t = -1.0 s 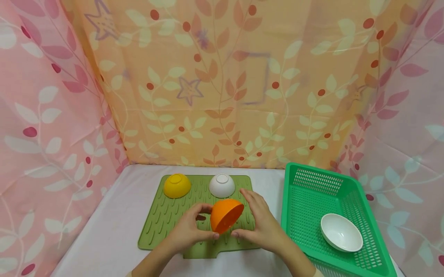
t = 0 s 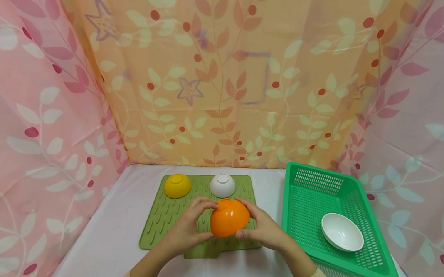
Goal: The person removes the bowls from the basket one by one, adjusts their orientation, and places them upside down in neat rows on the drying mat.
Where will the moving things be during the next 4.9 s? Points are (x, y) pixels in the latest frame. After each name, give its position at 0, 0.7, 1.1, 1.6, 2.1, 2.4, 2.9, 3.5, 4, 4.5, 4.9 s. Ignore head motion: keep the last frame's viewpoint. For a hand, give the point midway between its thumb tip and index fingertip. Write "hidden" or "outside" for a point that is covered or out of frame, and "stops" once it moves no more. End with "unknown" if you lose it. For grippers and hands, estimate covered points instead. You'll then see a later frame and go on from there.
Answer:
orange bowl: (230, 217) (231, 216) (231, 216) (228, 218) (222, 211) (214, 205) (196, 203) (180, 207) (172, 208) (168, 213) (168, 215)
left hand: (217, 224) (216, 218) (218, 219) (218, 219) (212, 213) (204, 207) (186, 205) (170, 208) (163, 209) (158, 215) (158, 217)
right hand: (234, 215) (234, 215) (235, 214) (233, 216) (229, 211) (220, 206) (201, 205) (185, 207) (177, 208) (173, 213) (171, 216)

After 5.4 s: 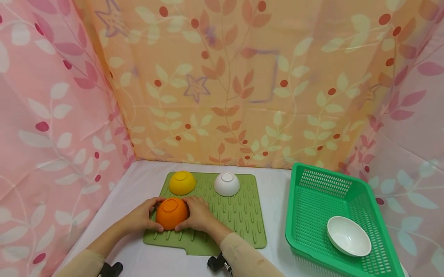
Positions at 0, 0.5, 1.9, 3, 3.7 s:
right hand: (176, 214) (176, 215) (178, 197) (220, 169) (264, 170)

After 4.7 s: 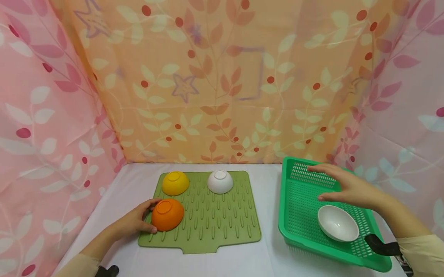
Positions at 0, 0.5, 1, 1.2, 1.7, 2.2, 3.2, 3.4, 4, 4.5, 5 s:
white bowl: (338, 223) (338, 223) (338, 223) (338, 223) (338, 223) (338, 223) (339, 219) (341, 216) (345, 213) (338, 214) (320, 216)
right hand: (313, 184) (327, 197) (339, 216) (340, 219) (338, 225) (338, 226) (338, 223) (341, 218) (343, 215) (336, 217) (317, 219)

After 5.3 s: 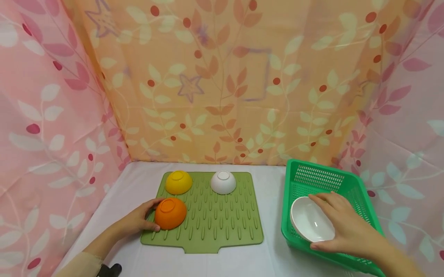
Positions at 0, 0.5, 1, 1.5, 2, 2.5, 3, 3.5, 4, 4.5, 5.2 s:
white bowl: (312, 220) (289, 216) (272, 215) (251, 215) (240, 219) (236, 223) (236, 223) (237, 221) (239, 218) (240, 215) (240, 211)
left hand: (161, 214) (161, 214) (161, 214) (161, 214) (161, 214) (161, 214) (161, 212) (160, 192) (177, 196) (199, 206) (216, 212)
right hand: (310, 223) (285, 219) (270, 217) (248, 218) (238, 222) (233, 225) (233, 225) (235, 224) (236, 221) (237, 218) (238, 215)

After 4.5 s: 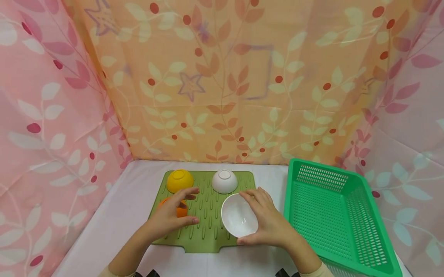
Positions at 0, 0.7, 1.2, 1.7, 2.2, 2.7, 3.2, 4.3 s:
white bowl: (240, 215) (241, 212) (240, 211) (238, 212) (236, 214) (233, 213) (228, 205) (229, 205)
left hand: (199, 206) (216, 213) (220, 211) (226, 216) (226, 219) (224, 217) (217, 210) (218, 213)
right hand: (237, 219) (238, 216) (238, 215) (236, 216) (234, 218) (232, 218) (237, 207) (237, 205)

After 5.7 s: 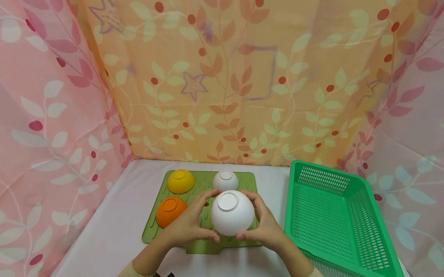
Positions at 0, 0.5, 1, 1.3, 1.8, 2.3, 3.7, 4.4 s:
white bowl: (232, 213) (231, 215) (229, 214) (228, 213) (224, 209) (224, 205) (226, 199) (227, 205)
left hand: (219, 215) (219, 217) (219, 216) (217, 215) (215, 212) (215, 209) (218, 201) (220, 206)
right hand: (237, 214) (236, 216) (235, 214) (234, 213) (234, 211) (234, 208) (234, 201) (235, 208)

